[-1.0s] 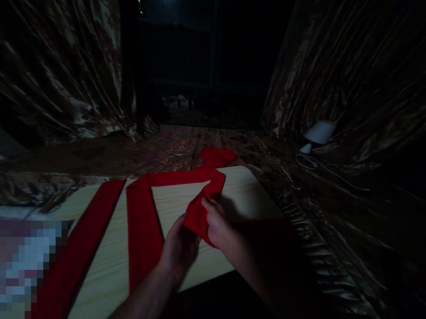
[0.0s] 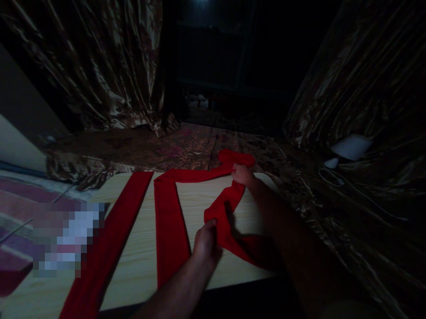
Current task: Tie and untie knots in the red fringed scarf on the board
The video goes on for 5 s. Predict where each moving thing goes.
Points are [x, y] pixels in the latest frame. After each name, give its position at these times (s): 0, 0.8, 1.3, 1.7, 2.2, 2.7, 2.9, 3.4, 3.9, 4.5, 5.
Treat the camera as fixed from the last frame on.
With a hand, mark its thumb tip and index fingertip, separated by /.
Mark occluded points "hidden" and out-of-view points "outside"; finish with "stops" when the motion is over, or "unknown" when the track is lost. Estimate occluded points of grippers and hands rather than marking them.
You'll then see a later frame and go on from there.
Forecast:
red fringed scarf: [230, 197] [226, 201] [227, 201] [225, 211] [225, 215] [225, 217] [221, 223] [219, 219] [211, 217] [205, 216] [206, 220]
left hand: [218, 221]/[220, 216] [215, 227]/[216, 221] [217, 232]/[215, 223] [209, 228]/[206, 219] [167, 294]/[190, 262] [179, 237]/[177, 237] [197, 207]/[192, 209] [203, 222]/[206, 213] [193, 201]/[193, 188] [187, 206]/[187, 193] [188, 220]/[197, 223]
right hand: [234, 173]/[233, 171] [242, 176]/[236, 172] [227, 213]/[222, 207] [215, 267]/[206, 239] [220, 258]/[210, 236] [208, 260]/[209, 238] [190, 264]/[195, 238] [179, 259]/[184, 234] [182, 260]/[183, 238] [183, 258]/[184, 241] [175, 273]/[168, 262]

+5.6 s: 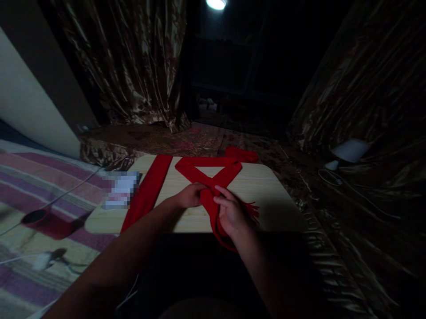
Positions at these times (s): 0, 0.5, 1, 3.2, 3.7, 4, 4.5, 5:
red fringed scarf: [212, 184] [212, 187] [213, 186] [220, 185] [220, 185] [220, 186] stops
left hand: [207, 201]/[213, 196] [211, 198]/[209, 202] [210, 194]/[210, 199] [209, 182]/[210, 184] [210, 183]/[210, 185] [210, 183]/[209, 187] [210, 184]/[209, 188] [210, 187]/[210, 188]
right hand: [213, 199]/[216, 187] [206, 262]/[206, 247] unknown

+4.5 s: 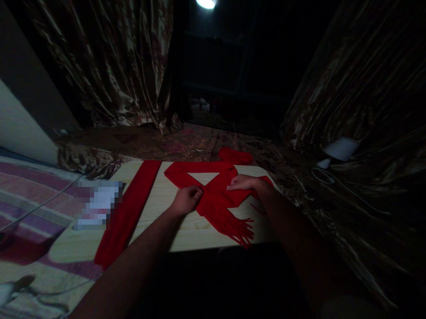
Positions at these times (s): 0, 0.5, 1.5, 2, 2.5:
left hand: [202, 192]/[201, 196] [203, 195]/[202, 196] [201, 196]/[202, 192] [205, 199]/[208, 197] [193, 204]/[196, 205]
right hand: [228, 191]/[233, 191] [236, 191]/[236, 189] [208, 223]/[210, 226] [224, 198]/[221, 195] [226, 197]/[222, 195]

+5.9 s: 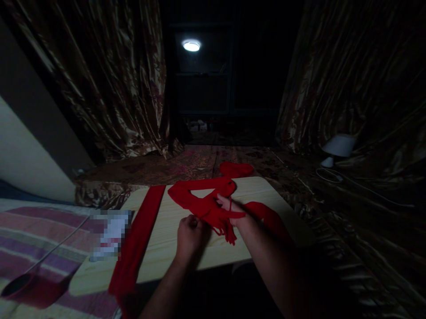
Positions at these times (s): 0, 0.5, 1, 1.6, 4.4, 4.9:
red fringed scarf: [205, 205] [208, 203] [215, 202] [208, 212] [216, 205] [215, 206]

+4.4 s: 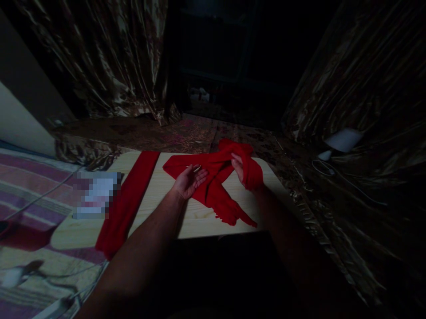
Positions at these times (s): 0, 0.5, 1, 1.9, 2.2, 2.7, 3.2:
red fringed scarf: [214, 179] [213, 180] [215, 183] [209, 182] [208, 183] [208, 178] [207, 187]
left hand: [194, 164]/[200, 166] [203, 171]/[203, 172] [204, 194]/[207, 186] [198, 198]/[203, 190] stops
right hand: [230, 162]/[229, 155] [231, 183]/[228, 182] [225, 189]/[225, 189] [229, 159]/[227, 157] [215, 156]/[215, 154] [208, 145]/[208, 143] [203, 170]/[204, 159]

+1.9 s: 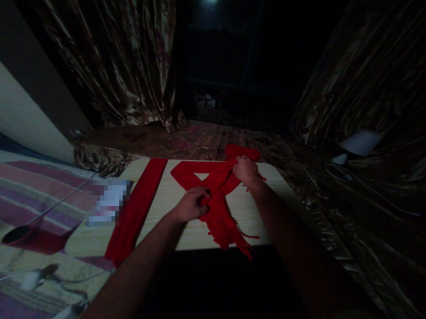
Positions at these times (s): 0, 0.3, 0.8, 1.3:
right hand: [236, 165]/[234, 163] [222, 163]/[222, 160] [214, 153]/[214, 151] [209, 177]/[211, 166]

